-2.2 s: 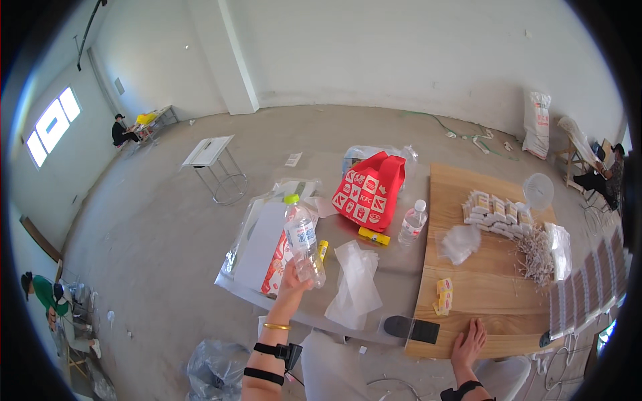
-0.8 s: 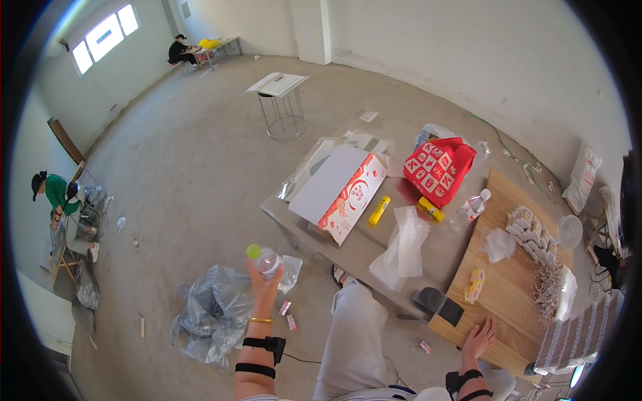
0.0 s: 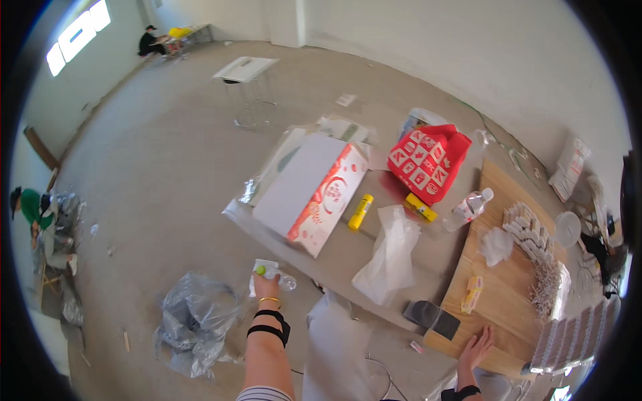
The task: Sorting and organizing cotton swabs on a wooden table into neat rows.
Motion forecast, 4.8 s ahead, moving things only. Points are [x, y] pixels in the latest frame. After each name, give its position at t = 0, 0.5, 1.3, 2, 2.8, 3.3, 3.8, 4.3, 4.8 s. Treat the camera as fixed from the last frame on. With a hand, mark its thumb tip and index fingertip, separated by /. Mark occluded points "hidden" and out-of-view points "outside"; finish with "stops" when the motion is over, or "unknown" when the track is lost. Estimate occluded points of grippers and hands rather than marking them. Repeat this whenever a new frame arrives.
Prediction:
long translucent plastic sleeve: [377, 156] [377, 156] [377, 156] [377, 156] [377, 156] [377, 156] [377, 156] [378, 157] [392, 153]
left hand: [283, 275]/[265, 268] [289, 261]/[285, 263] [291, 280]/[286, 279] [376, 264]/[359, 252] [378, 262]/[348, 242] [378, 243]/[358, 223] [374, 191]/[369, 168] [373, 171]/[366, 159] [380, 176]/[375, 155]
right hand: [477, 338]/[490, 327] [481, 348]/[494, 338] [478, 347]/[491, 337] [466, 337]/[481, 326] [461, 335]/[478, 324] [462, 336]/[479, 324] [464, 345]/[481, 333] stops

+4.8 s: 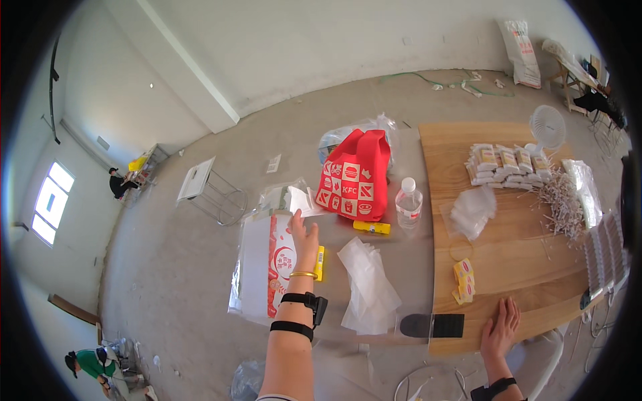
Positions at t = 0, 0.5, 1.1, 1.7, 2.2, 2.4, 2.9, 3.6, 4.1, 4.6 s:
bunch of long translucent plastic bags: [368, 286] [368, 286] [368, 286] [368, 286] [368, 286] [368, 286] [364, 283] [372, 276] [284, 194] [295, 212]
long translucent plastic sleeve: [305, 203] [316, 219] [306, 222] [313, 222] [309, 223] [307, 226] [307, 226] [307, 226] [307, 226] hidden
left hand: [313, 225]/[298, 210] [312, 234]/[305, 229] [304, 224]/[296, 218] [301, 228]/[296, 225] [303, 234]/[295, 232] [349, 276]/[332, 280] [360, 289]/[348, 277] [369, 290]/[355, 282] [281, 200]/[263, 184] [310, 252]/[303, 234]

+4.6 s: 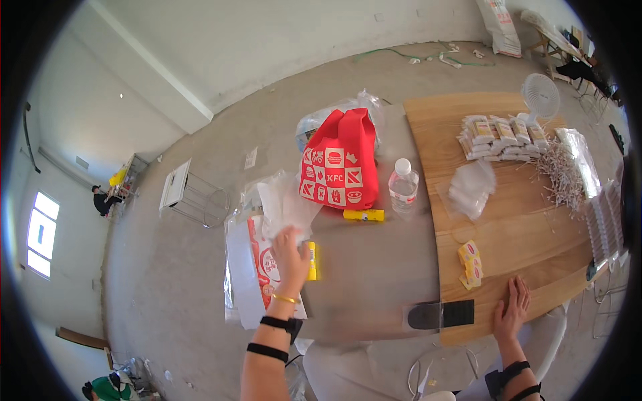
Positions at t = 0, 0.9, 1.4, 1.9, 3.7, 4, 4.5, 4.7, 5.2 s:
yellow glue stick: [313, 261] [320, 225] [320, 216] stops
yellow glue stick: [363, 215] [363, 215] [363, 215] [358, 221] [332, 213] stops
left hand: [306, 247]/[295, 229] [319, 229]/[312, 219] [318, 223]/[303, 212] [356, 226]/[353, 213] [343, 289]/[338, 261] [386, 360]/[384, 343] [439, 365]/[446, 342] [456, 358]/[465, 338] [474, 317]/[477, 309]
right hand: [504, 305]/[514, 280] [503, 305]/[512, 281] [502, 306]/[512, 282] [500, 306]/[510, 282] [494, 304]/[506, 281] [492, 298]/[504, 276] [488, 289]/[501, 269] [483, 291]/[496, 270] [481, 296]/[494, 275]

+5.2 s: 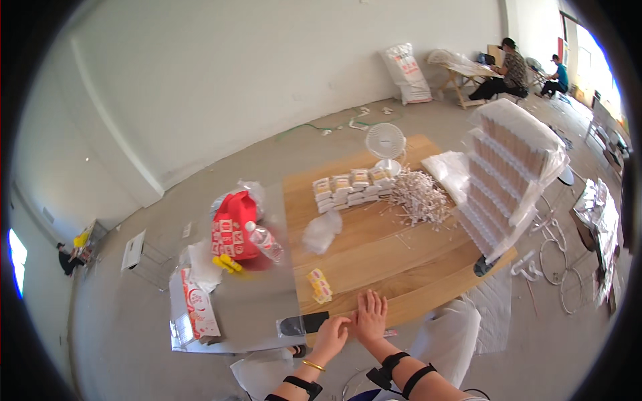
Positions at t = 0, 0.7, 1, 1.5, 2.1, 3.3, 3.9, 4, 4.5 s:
small bunch of cotton swabs: hidden hidden [395, 204] [388, 228] [391, 259] [383, 279] [381, 278] [382, 277] [370, 284]
left hand: [346, 328]/[348, 322] [350, 317]/[350, 313] [352, 319]/[352, 315] [351, 318]/[351, 314] [355, 313]/[353, 310] [366, 273]/[365, 265] unknown
right hand: [355, 313]/[362, 295] [384, 230]/[384, 220] [383, 213]/[383, 202] [378, 234]/[384, 221] [401, 276]/[407, 255] [380, 286]/[381, 262] [394, 284]/[390, 268] [396, 278]/[393, 269] [379, 281]/[377, 275]

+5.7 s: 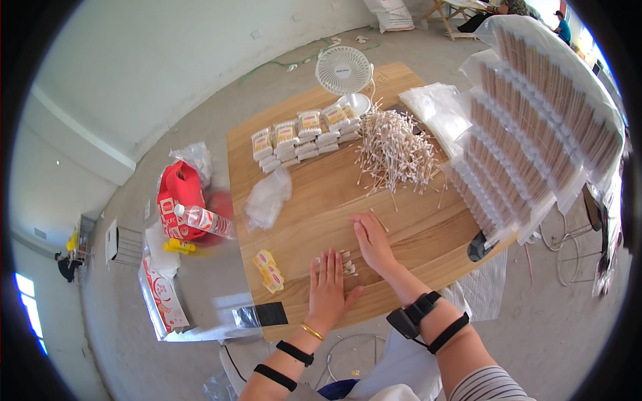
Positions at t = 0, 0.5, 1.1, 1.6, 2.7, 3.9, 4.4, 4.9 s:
small bunch of cotton swabs: hidden [341, 267] [338, 266] [339, 280] [336, 257] [331, 259] [337, 257] [343, 259]
right hand: [357, 223]/[352, 220] [354, 227]/[349, 221] [352, 232]/[342, 226] [354, 229]/[345, 224] [355, 226]/[345, 221] [357, 224]/[345, 220] [371, 212]/[359, 209] [355, 230]/[356, 228]

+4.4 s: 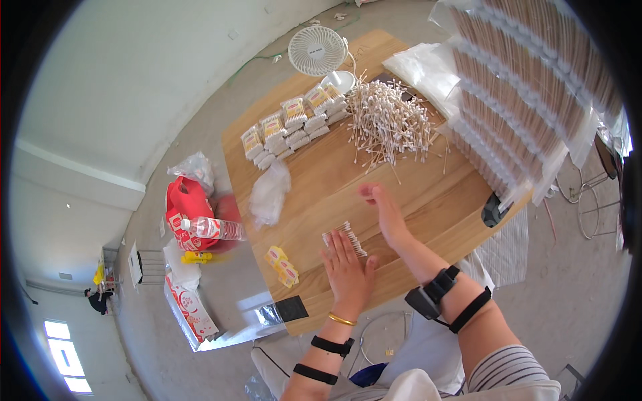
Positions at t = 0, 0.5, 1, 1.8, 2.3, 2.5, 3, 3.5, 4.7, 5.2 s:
small bunch of cotton swabs: hidden hidden [384, 157] [346, 213] [342, 217] [341, 220] [340, 226] hidden hidden hidden
left hand: [372, 255]/[340, 233] [370, 253]/[345, 226] [367, 256]/[347, 229] [365, 255]/[346, 230] [364, 255]/[346, 231] [344, 247]/[325, 231] [318, 221]/[316, 219] [362, 233]/[341, 209] [364, 257]/[341, 226] [359, 244]/[329, 218]
right hand: [372, 190]/[360, 189] [361, 211]/[362, 209] [378, 174]/[370, 156] [352, 219]/[337, 199] [353, 221]/[341, 204] [357, 222]/[348, 209] [354, 220]/[352, 215] [357, 205]/[353, 196] [394, 214]/[398, 209] [349, 210]/[347, 206]

